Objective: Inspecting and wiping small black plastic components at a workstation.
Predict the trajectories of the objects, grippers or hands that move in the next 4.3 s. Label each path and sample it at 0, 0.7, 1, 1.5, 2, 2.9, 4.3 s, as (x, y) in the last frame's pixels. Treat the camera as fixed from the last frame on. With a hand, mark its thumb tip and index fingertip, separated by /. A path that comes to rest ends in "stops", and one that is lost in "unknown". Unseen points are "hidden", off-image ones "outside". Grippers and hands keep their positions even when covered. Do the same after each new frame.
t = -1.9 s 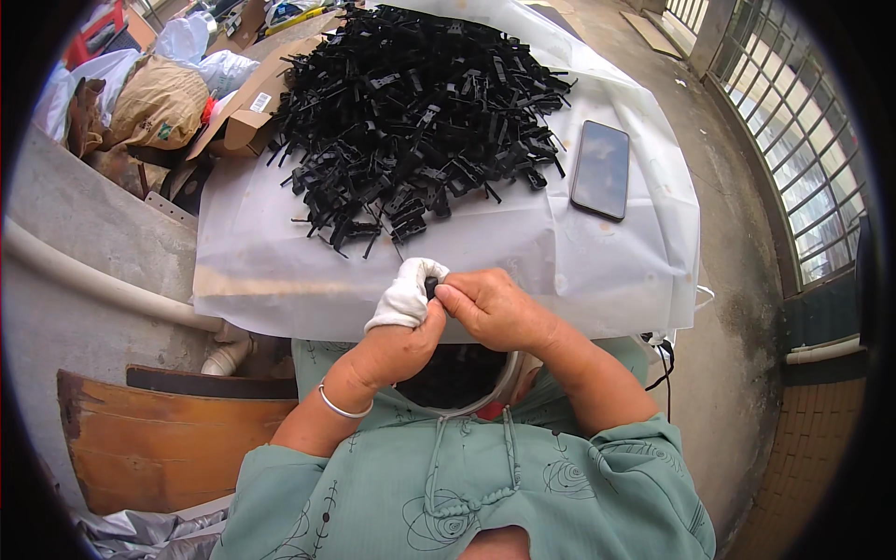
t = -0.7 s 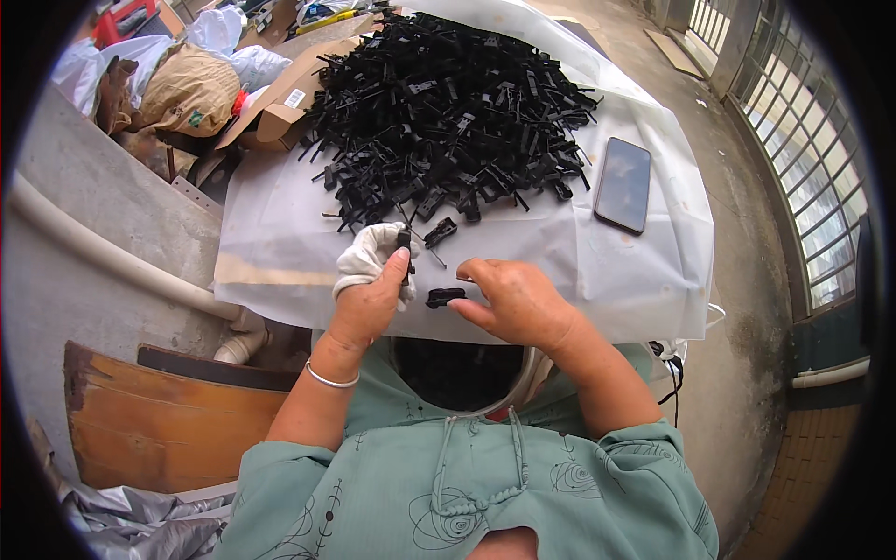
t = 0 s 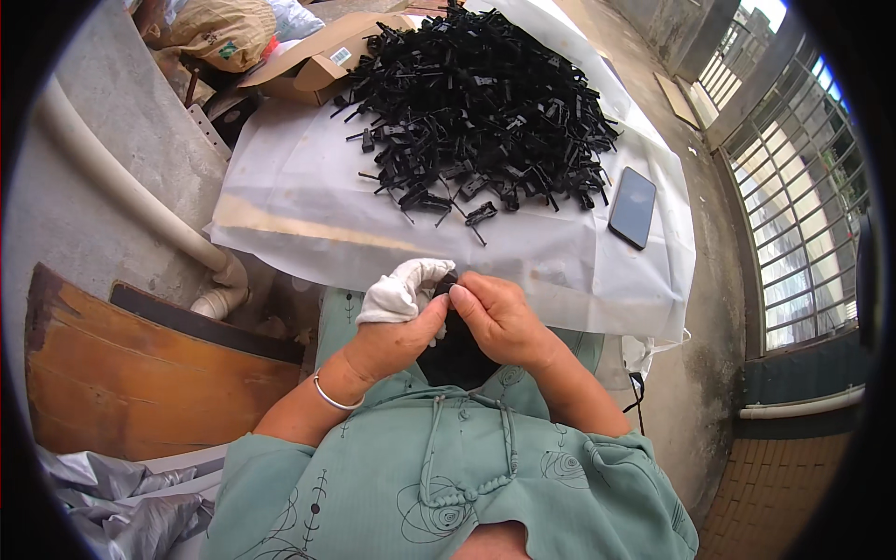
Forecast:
small metal trimming blade: hidden hidden (462, 315) (464, 306) (471, 292) (484, 267) hidden
black plastic component: (445, 284) (443, 301) (423, 287) (438, 304) (449, 306) hidden hidden
black plastic component: (480, 214) (480, 214) (480, 214) (480, 214) (480, 214) (462, 281) (445, 282)
left hand: (444, 300)/(444, 272) (444, 310)/(443, 279) (432, 297)/(434, 263) (442, 319)/(456, 294) (451, 315)/(460, 290) (462, 289)/(470, 265) (448, 292)/(458, 272)
right hand: (452, 290)/(462, 304) (448, 302)/(446, 312) (460, 323)/(456, 308) (455, 318)/(462, 319) (457, 312)/(457, 321) (468, 275)/(478, 282) (459, 291)/(461, 304)

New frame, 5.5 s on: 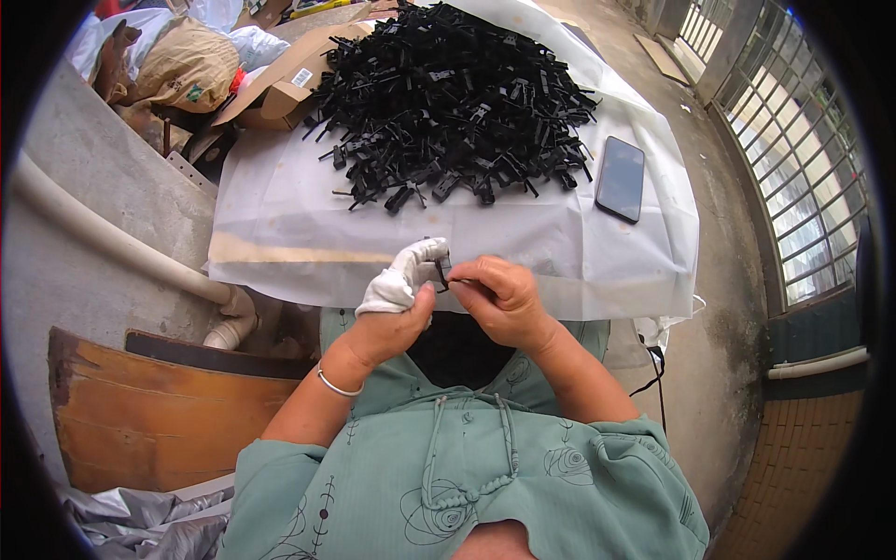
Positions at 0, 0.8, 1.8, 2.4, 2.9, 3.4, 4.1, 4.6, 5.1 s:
small metal trimming blade: (463, 281) (475, 236) hidden (482, 227) (482, 223) (483, 220) (478, 233) (474, 244) (474, 245)
black plastic component: (400, 199) (437, 207) (459, 203) (447, 203) (459, 217) (438, 214) (462, 299) hidden hidden
black plastic component: hidden hidden hidden hidden hidden hidden (454, 212) (448, 233) (450, 239)
left hand: (442, 279)/(445, 251) (436, 225)/(440, 198) (458, 216)/(454, 189) (444, 213)/(451, 186) (457, 230)/(467, 209) (440, 232)/(447, 209) (445, 296)/(454, 272) (450, 247)/(453, 225) (453, 255)/(453, 231)
right hand: (457, 284)/(452, 272) (476, 240)/(475, 254) (469, 213)/(473, 231) (471, 229)/(471, 220) (470, 225)/(471, 240) (470, 229)/(476, 230) (468, 242)/(475, 242) (459, 252)/(468, 254) (455, 244)/(458, 262)

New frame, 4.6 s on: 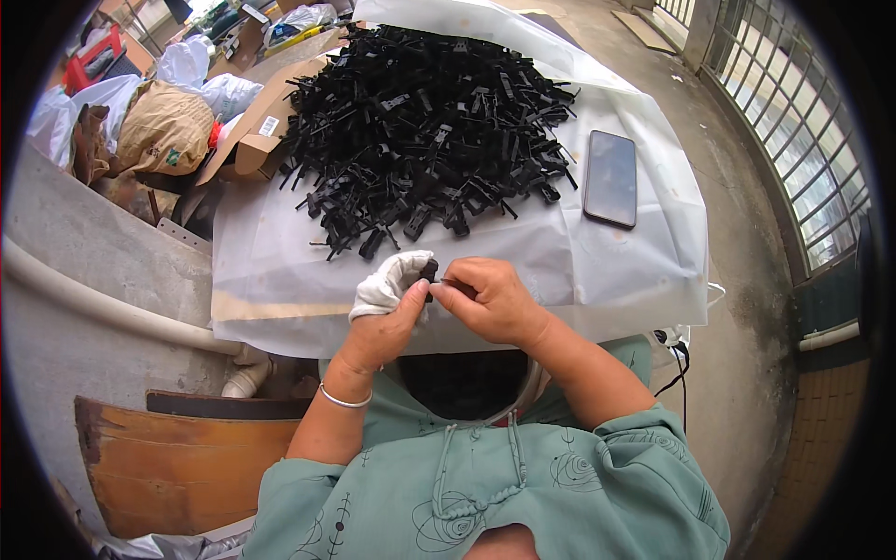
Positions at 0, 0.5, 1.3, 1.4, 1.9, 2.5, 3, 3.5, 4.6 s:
small metal trimming blade: (452, 283) (452, 285) (450, 287) (451, 286) (455, 279) (460, 270) (449, 322) hidden hidden
black plastic component: (428, 272) (432, 277) (424, 290) (427, 290) (420, 294) (405, 279) (440, 340) hidden hidden
black plastic component: (371, 244) (371, 244) (371, 244) (371, 244) (371, 244) (371, 244) (372, 243) (458, 292) (442, 280)
left hand: (428, 289)/(430, 264) (433, 297)/(431, 270) (424, 297)/(430, 263) (431, 303)/(440, 273) (429, 304)/(429, 280) (412, 291)/(412, 248) (382, 253)/(368, 230) (438, 299)/(445, 284) (441, 296)/(437, 271)
right hand: (437, 294)/(448, 294) (433, 286)/(441, 302) (442, 295)/(440, 282) (442, 290)/(445, 282) (430, 295)/(438, 302) (445, 286)/(456, 282) (446, 336)/(452, 322) (454, 257)/(456, 259) (445, 290)/(455, 302)

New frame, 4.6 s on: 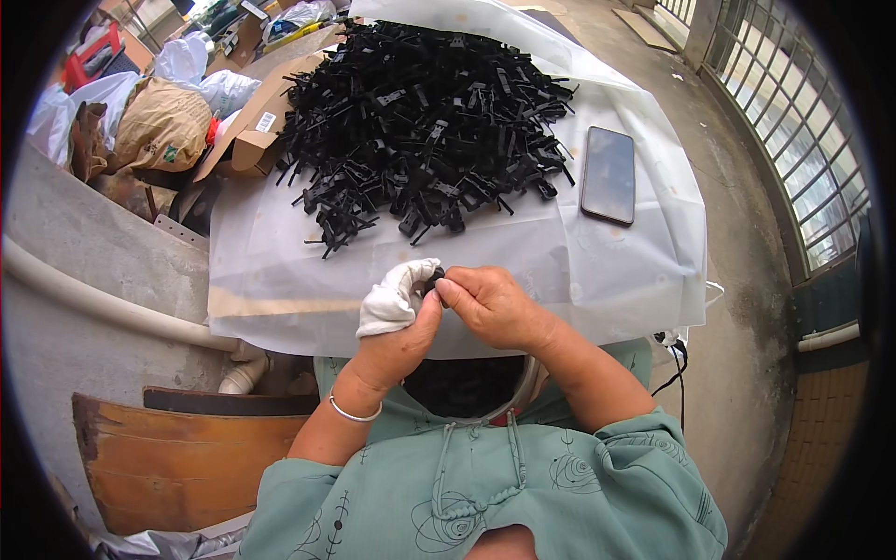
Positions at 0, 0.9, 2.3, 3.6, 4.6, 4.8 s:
small metal trimming blade: hidden (454, 283) (478, 244) hidden hidden hidden
black plastic component: (412, 223) (412, 223) hidden (439, 273) (433, 282) (430, 288)
left hand: (436, 293)/(432, 268) (423, 287)/(427, 250) (438, 210)/(421, 200) (445, 285)/(439, 258) (439, 293)/(445, 267) (435, 300)/(437, 272)
right hand: (439, 287)/(450, 299) (444, 298)/(440, 285) (470, 253)/(479, 250) (447, 273)/(451, 288) (444, 288)/(452, 299) (440, 288)/(445, 300)

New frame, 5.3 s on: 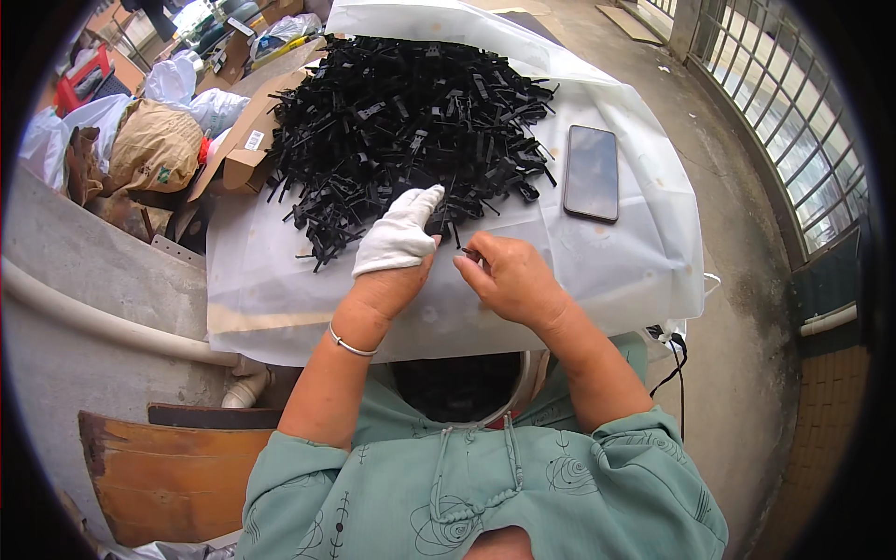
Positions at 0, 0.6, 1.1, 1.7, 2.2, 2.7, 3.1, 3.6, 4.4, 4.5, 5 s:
small metal trimming blade: (469, 253) (441, 287) (453, 273) (455, 279) (457, 284) hidden hidden hidden (460, 259) (456, 269) hidden
black plastic component: hidden (402, 274) (440, 301) (424, 285) (395, 275) (411, 288) (415, 297) hidden hidden hidden hidden
black plastic component: hidden (443, 234) (443, 234) (443, 234) (443, 234) (443, 234) (443, 234) (460, 236) (437, 283) stops
left hand: (430, 235)/(430, 198) (418, 284)/(393, 251) (441, 302)/(440, 273) (430, 299)/(424, 271) (402, 280)/(400, 249) (418, 306)/(429, 283) (426, 311)/(427, 289) (448, 245)/(458, 221) (434, 289)/(435, 264) (432, 289)/(432, 264) (434, 298)/(432, 269)
right hand: (461, 258)/(477, 259) (426, 304)/(442, 314) (436, 279)/(453, 278) (430, 288)/(436, 303) (442, 292)/(442, 282) (435, 294)/(446, 296) (425, 300)/(436, 309) (460, 270)/(476, 271) (444, 273)/(462, 273) (440, 285)/(459, 281) (441, 281)/(454, 291)

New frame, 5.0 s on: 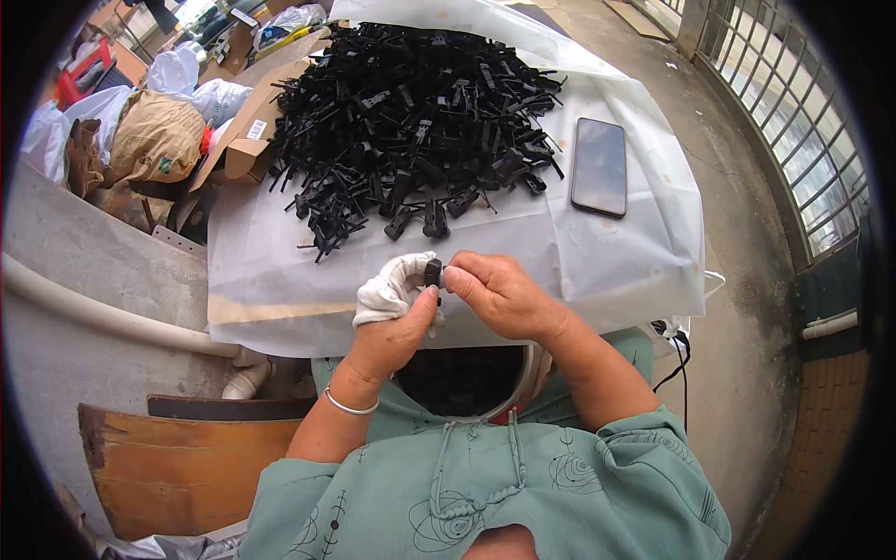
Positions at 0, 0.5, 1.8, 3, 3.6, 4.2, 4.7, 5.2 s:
black plastic component: (434, 274) (431, 274) (413, 293) hidden hidden hidden hidden hidden
black plastic component: (399, 221) (399, 221) (399, 221) (414, 253) (439, 272) (429, 276) (395, 263) (417, 280)
left hand: (437, 292)/(435, 262) (435, 289)/(429, 260) (420, 305)/(421, 281) (413, 270)/(401, 251) (429, 282)/(426, 256) (433, 291)/(427, 261) (404, 270)/(402, 238) (426, 296)/(433, 272)
right hand: (444, 275)/(457, 285) (437, 276)/(447, 292) (425, 296)/(434, 306) (445, 271)/(460, 278) (432, 286)/(460, 286) (434, 281)/(443, 296) (445, 288)/(446, 280) (436, 289)/(448, 297)

